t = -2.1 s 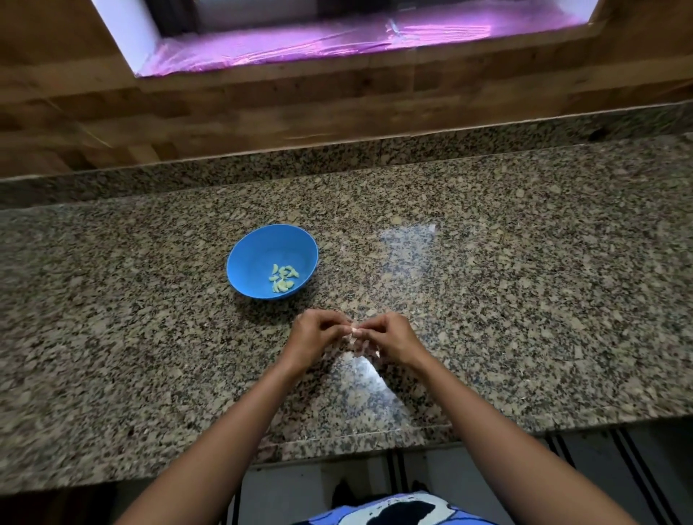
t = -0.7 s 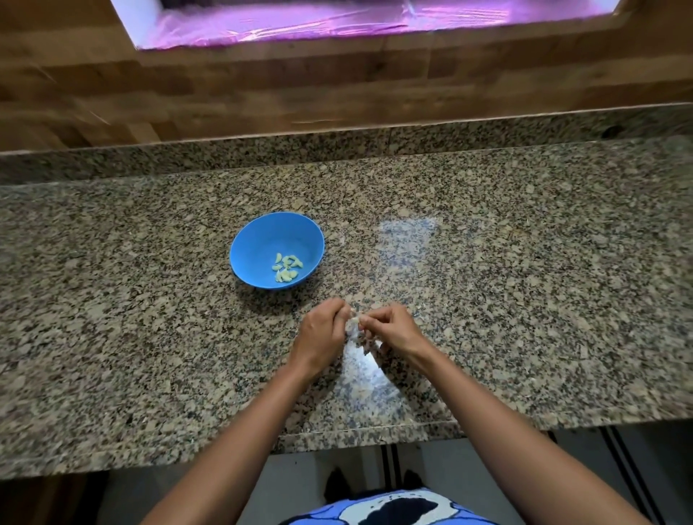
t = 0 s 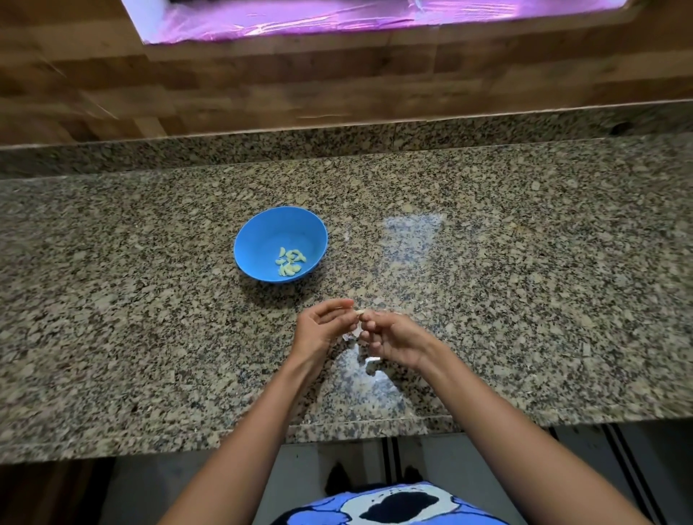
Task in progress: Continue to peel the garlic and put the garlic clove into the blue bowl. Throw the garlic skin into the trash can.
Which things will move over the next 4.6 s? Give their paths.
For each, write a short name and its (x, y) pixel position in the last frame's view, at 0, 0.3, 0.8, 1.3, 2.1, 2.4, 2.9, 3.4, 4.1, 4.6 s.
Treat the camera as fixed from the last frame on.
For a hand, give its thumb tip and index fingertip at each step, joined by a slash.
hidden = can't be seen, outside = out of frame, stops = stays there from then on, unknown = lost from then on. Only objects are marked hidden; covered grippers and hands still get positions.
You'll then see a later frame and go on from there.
small garlic clove: (360, 313) (324, 314) (305, 319) hidden hidden hidden hidden hidden hidden hidden
left hand: (358, 319)/(353, 303) (321, 317)/(318, 306) (359, 352)/(375, 326) (197, 389)/(193, 380) outside outside outside outside (214, 333)/(214, 327) (310, 325)/(314, 325)
right hand: (363, 317)/(358, 322) (365, 320)/(364, 323) (390, 313)/(385, 319) (218, 364)/(215, 369) outside outside outside outside (215, 328)/(197, 336) (418, 316)/(422, 300)

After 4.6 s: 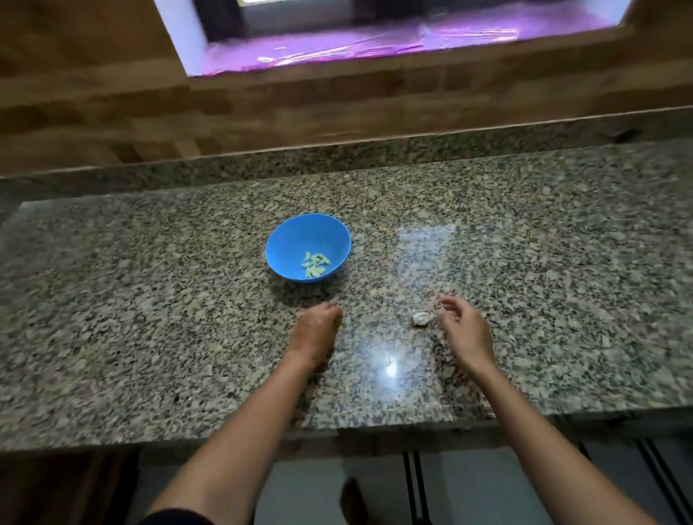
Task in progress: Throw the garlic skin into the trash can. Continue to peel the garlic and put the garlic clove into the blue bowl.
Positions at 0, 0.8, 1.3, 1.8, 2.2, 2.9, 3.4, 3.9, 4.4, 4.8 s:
white garlic bulb: (421, 318) (418, 306) (412, 292) (422, 288) (417, 292) (435, 323) hidden hidden hidden hidden
left hand: (336, 322)/(340, 323) (421, 314)/(420, 302) (414, 293)/(415, 286) (426, 293)/(425, 289) (414, 294)/(413, 287) (383, 323)/(384, 320) (384, 322)/(384, 322) (384, 309)/(387, 307) (379, 311)/(381, 318) (382, 305)/(382, 303)
right hand: (439, 309)/(442, 295) (421, 304)/(418, 302) (420, 288)/(413, 284) (423, 290)/(421, 282) (419, 293)/(419, 285) (422, 329)/(429, 304) (392, 336)/(398, 327) (391, 310)/(385, 311) stops

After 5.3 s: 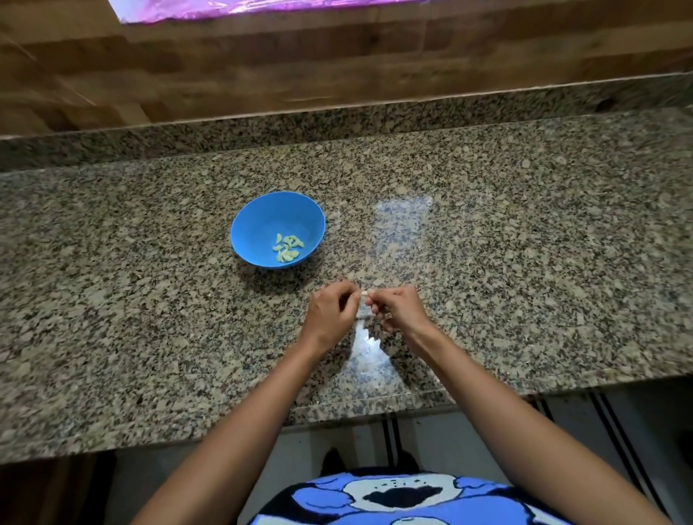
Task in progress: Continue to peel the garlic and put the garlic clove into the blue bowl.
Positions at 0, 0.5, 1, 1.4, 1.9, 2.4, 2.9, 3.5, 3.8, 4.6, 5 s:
small garlic clove: (364, 296) (367, 307) (364, 304) (355, 315) (362, 308) (365, 308) (362, 308) (316, 301) (316, 301) (316, 301) hidden
papery garlic skin: hidden hidden hidden hidden hidden hidden hidden (369, 303) (336, 318) (225, 368) (155, 400)
left hand: (355, 291)/(359, 299) (365, 307)/(363, 298) (356, 311)/(359, 299) (354, 314)/(345, 293) (362, 314)/(354, 285) (361, 316)/(351, 287) (359, 313)/(340, 284) (363, 293)/(367, 273) (384, 300)/(393, 288) (344, 367)/(353, 356) (163, 400)/(153, 396)
right hand: (372, 295)/(367, 308) (367, 307)/(366, 325) (366, 307)/(362, 314) (361, 313)/(359, 302) (361, 306)/(357, 312) (367, 310)/(360, 315) (361, 309)/(357, 311) (395, 314)/(394, 328) (411, 318)/(410, 333) (382, 327)/(382, 330) (193, 374)/(190, 382)

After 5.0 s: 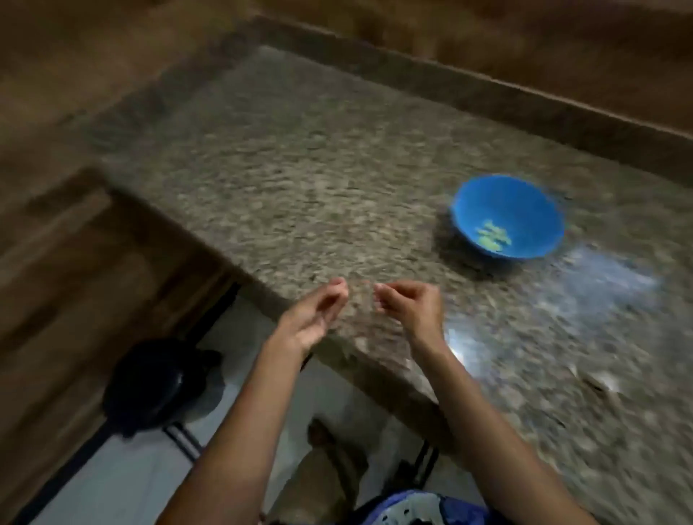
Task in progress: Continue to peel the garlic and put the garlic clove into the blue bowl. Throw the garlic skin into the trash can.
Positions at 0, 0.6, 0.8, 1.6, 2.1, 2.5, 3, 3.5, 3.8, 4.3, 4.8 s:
white garlic bulb: (604, 382) (604, 382) (604, 382) (604, 382) (604, 382) (604, 382) (604, 382) (598, 382) (595, 383) (628, 400) (625, 400)
papery garlic skin: (340, 288) (76, 331) (86, 340) (136, 364) hidden hidden hidden hidden hidden hidden hidden
left hand: (340, 292)/(344, 285) (77, 330)/(83, 324) (83, 341)/(93, 335) (134, 364)/(138, 366) (132, 370)/(137, 372) (96, 339)/(96, 335) (348, 223)/(354, 218) (488, 313)/(491, 311) (522, 221)/(522, 220) (577, 372)/(577, 370) (602, 382)/(592, 379)
right hand: (376, 290)/(372, 295) (119, 308)/(120, 314) (121, 321)/(125, 325) (130, 345)/(127, 375) (128, 349)/(128, 372) (96, 330)/(98, 338) (370, 224)/(371, 220) (619, 372)/(635, 360) (576, 375)/(592, 364) (611, 397)/(630, 389) (616, 400)/(630, 389)

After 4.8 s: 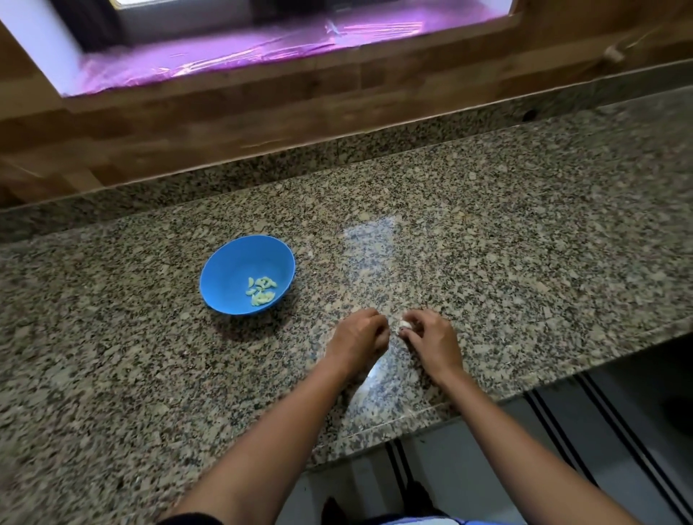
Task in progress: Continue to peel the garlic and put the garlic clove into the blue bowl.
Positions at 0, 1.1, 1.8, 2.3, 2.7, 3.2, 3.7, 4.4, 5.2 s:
white garlic bulb: (407, 324) (393, 331) stops
small garlic clove: hidden hidden (335, 338) (334, 339) (335, 349) (340, 354) (334, 351) (332, 350) hidden
left hand: (388, 327)/(385, 329) (340, 345)/(343, 345) (333, 339)/(334, 345) (331, 337)/(335, 337) (332, 345)/(333, 356) (335, 355)/(340, 350) (330, 354)/(336, 352) (329, 353)/(327, 348) (328, 352)/(331, 333)
right hand: (404, 329)/(404, 314) (364, 344)/(358, 330) (341, 335)/(337, 328) (340, 339)/(331, 345) (347, 349)/(346, 358) (342, 360)/(332, 363) (346, 357)/(335, 360) (330, 353)/(331, 348) (373, 349)/(371, 346)

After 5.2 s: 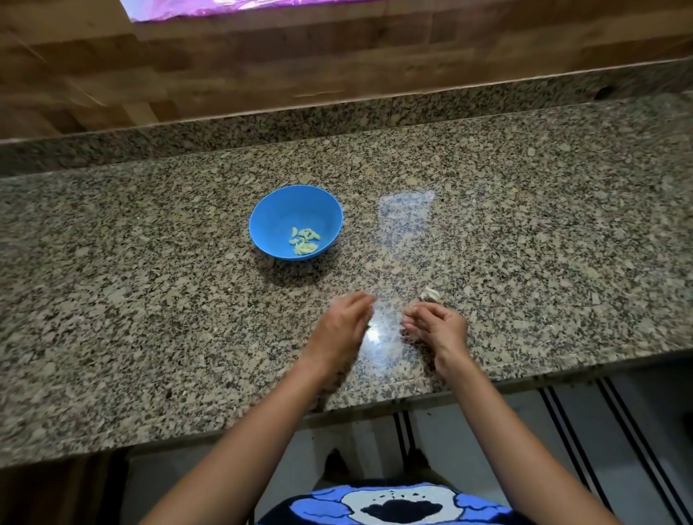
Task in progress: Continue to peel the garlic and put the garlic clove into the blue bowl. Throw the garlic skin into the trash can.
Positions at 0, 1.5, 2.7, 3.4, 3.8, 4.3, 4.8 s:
white garlic bulb: (430, 296) (430, 296) (430, 296) (430, 296) (430, 296) (419, 278) (396, 284)
left hand: (368, 305)/(372, 289) outside outside (282, 313)/(289, 301) (348, 302)/(349, 306) (351, 233)/(349, 218) (396, 289)/(395, 274)
right hand: (413, 309)/(411, 306) outside outside (326, 308)/(321, 291) (430, 298)/(441, 278) (418, 284)/(409, 282) (396, 280)/(396, 278)

